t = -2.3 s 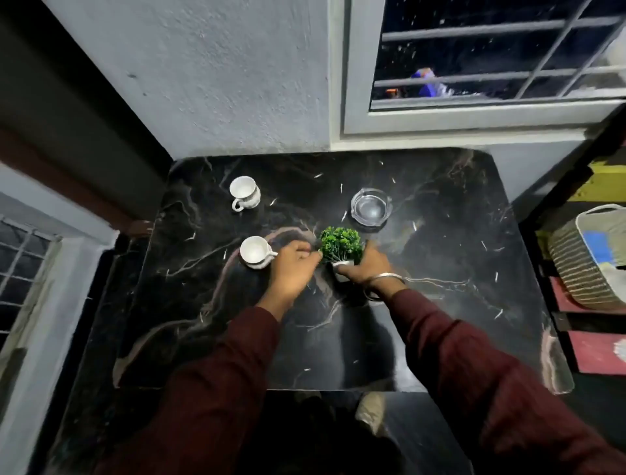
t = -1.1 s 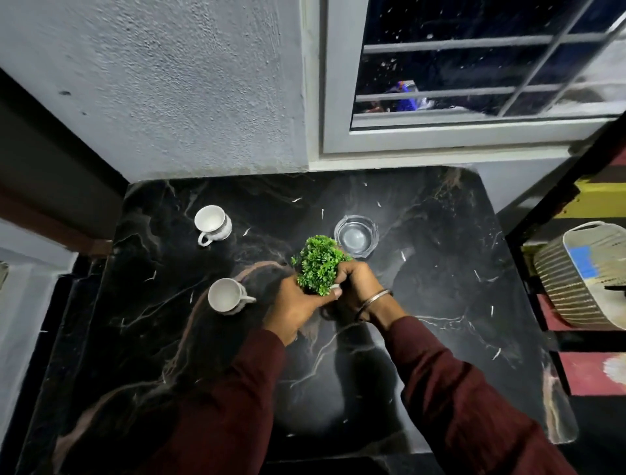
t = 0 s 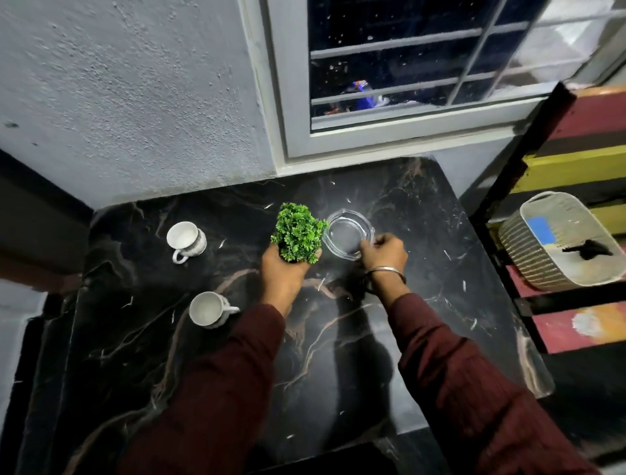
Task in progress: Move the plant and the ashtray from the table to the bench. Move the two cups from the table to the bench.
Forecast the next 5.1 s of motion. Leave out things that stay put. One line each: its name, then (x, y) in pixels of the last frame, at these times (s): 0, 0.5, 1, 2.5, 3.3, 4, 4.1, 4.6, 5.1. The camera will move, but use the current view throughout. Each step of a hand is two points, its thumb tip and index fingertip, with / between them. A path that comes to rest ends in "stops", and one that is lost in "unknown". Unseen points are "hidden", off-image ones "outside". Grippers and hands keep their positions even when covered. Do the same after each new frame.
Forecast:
small green potted plant: (297, 234) (440, 245) outside outside stops
clear glass ashtray: (347, 234) (506, 260) outside outside outside stops
left hand: (318, 256)/(302, 241) (458, 276)/(434, 247) outside outside outside outside outside (454, 259)/(417, 218) (237, 304)/(180, 278)
right hand: (364, 242)/(367, 245) (528, 276)/(527, 267) outside outside outside outside outside (531, 205)/(539, 140) (313, 213)/(302, 146)

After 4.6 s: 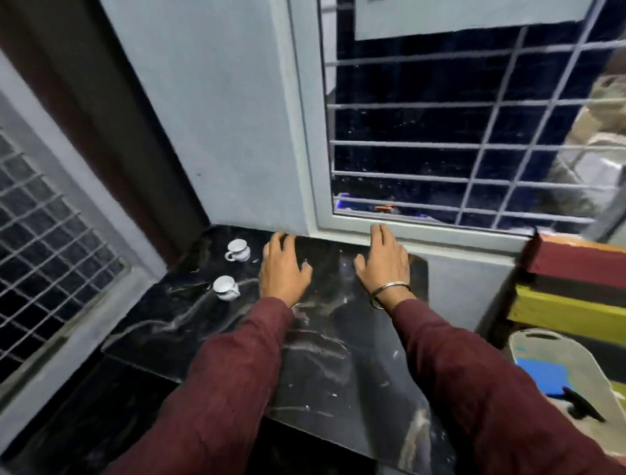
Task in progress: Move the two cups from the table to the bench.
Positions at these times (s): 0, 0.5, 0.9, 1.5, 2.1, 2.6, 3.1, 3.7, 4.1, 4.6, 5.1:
white patterned cup: (238, 251) (238, 251) (238, 251) (243, 250) (346, 276) (528, 376) outside outside outside outside outside
white patterned cup: (226, 288) (226, 288) (226, 288) (240, 278) (362, 299) (585, 436) outside outside outside outside outside
left hand: (305, 264)/(293, 238) (219, 258)/(205, 237) (213, 263)/(206, 255) (233, 254)/(233, 257) (332, 275)/(331, 284) (517, 372)/(505, 388) outside outside outside outside outside
right hand: (360, 256)/(376, 226) (268, 231)/(276, 203) (226, 291)/(243, 272) (226, 282)/(244, 271) (345, 293)/(367, 295) (553, 414)/(598, 439) outside outside outside outside outside

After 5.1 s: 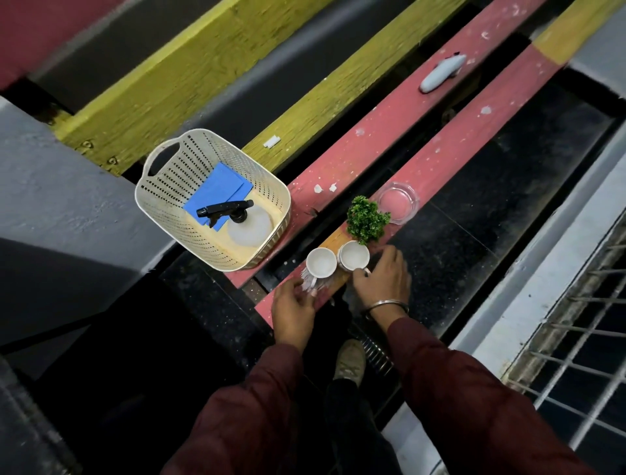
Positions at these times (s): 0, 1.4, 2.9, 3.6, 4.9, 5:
white spray bottle with black nozzle: (244, 219) (244, 219) (244, 219) (234, 223) (182, 206) (180, 205)

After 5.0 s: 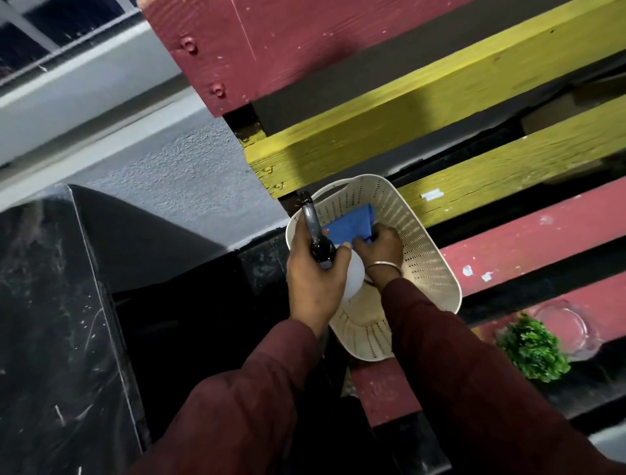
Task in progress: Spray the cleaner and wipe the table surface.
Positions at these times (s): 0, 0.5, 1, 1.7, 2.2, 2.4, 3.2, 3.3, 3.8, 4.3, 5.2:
white spray bottle with black nozzle: (335, 262) (297, 298) outside hidden outside outside outside outside outside outside outside
blue cleaning cloth: (350, 226) (350, 226) (100, 260) outside outside outside outside outside outside outside outside
left hand: (344, 244)/(314, 214) (315, 236)/(289, 217) outside outside outside outside outside outside outside outside outside
right hand: (357, 241)/(364, 243) (359, 229)/(366, 222) (26, 285)/(51, 262) outside outside outside outside outside outside outside outside

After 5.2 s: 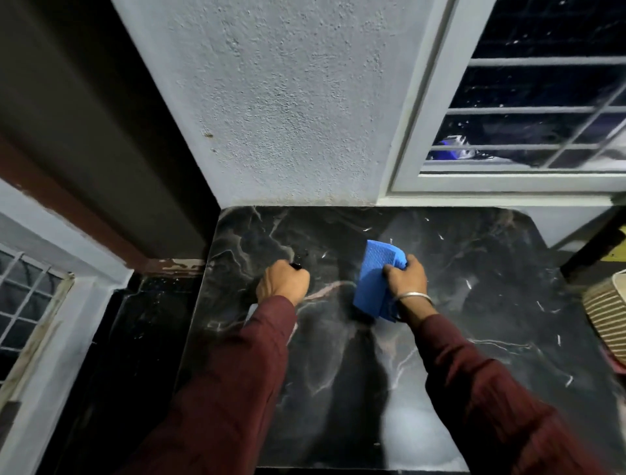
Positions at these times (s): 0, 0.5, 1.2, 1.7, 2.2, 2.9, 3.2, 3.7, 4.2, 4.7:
white spray bottle with black nozzle: (274, 294) (399, 278) (466, 279) (470, 326) (433, 376) (251, 422) outside outside (219, 365) (218, 288)
blue cleaning cloth: (379, 280) (483, 288) (559, 299) outside outside (431, 340) (381, 342) (350, 345) (308, 341) (270, 300)
left hand: (301, 269)/(297, 272) (431, 268)/(419, 267) (509, 276)/(497, 277) (516, 342)/(510, 337) (484, 402)/(477, 391) (296, 410)/(295, 403) (234, 450)/(229, 434) outside/(210, 453) (226, 325)/(225, 320) (224, 256)/(221, 254)
right hand: (387, 268)/(391, 263) (494, 278)/(498, 277) (577, 291)/(583, 293) outside outside (444, 339)/(456, 329) (391, 335)/(400, 322) (358, 351)/(356, 334) (288, 371)/(284, 344) (261, 326)/(254, 303)

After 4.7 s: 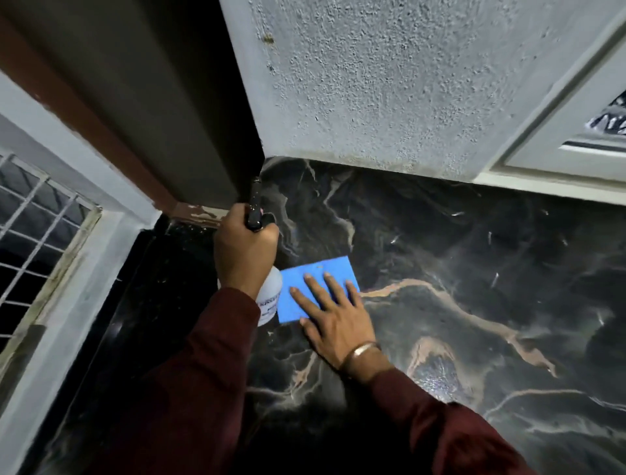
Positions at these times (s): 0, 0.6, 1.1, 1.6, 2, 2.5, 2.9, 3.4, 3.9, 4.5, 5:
white spray bottle with black nozzle: (258, 269) (249, 253) (236, 218) (252, 206) (271, 213) (253, 215) (314, 215) (375, 212) (460, 219) (538, 225) (583, 220)
blue cleaning cloth: (318, 289) (317, 230) (284, 211) (319, 199) (316, 203) (309, 205) (378, 204) (401, 202) (569, 248) (597, 230) (560, 219)
left hand: (271, 226)/(266, 221) (251, 208)/(247, 202) (237, 172)/(233, 165) (258, 162)/(253, 156) (280, 168)/(274, 166) (260, 168)/(252, 161) (332, 167)/(323, 159) (395, 164)/(385, 157) (487, 172)/(475, 168) (581, 178)/(560, 174) outside/(615, 172)
right hand: (303, 321)/(297, 289) (301, 248)/(298, 227) (267, 227)/(265, 211) (302, 202)/(304, 180) (291, 207)/(301, 180) (286, 211)/(292, 187) (360, 206)/(363, 184) (379, 199)/(392, 179) (545, 236)/(564, 224) (577, 222)/(589, 205) (540, 228)/(538, 209)

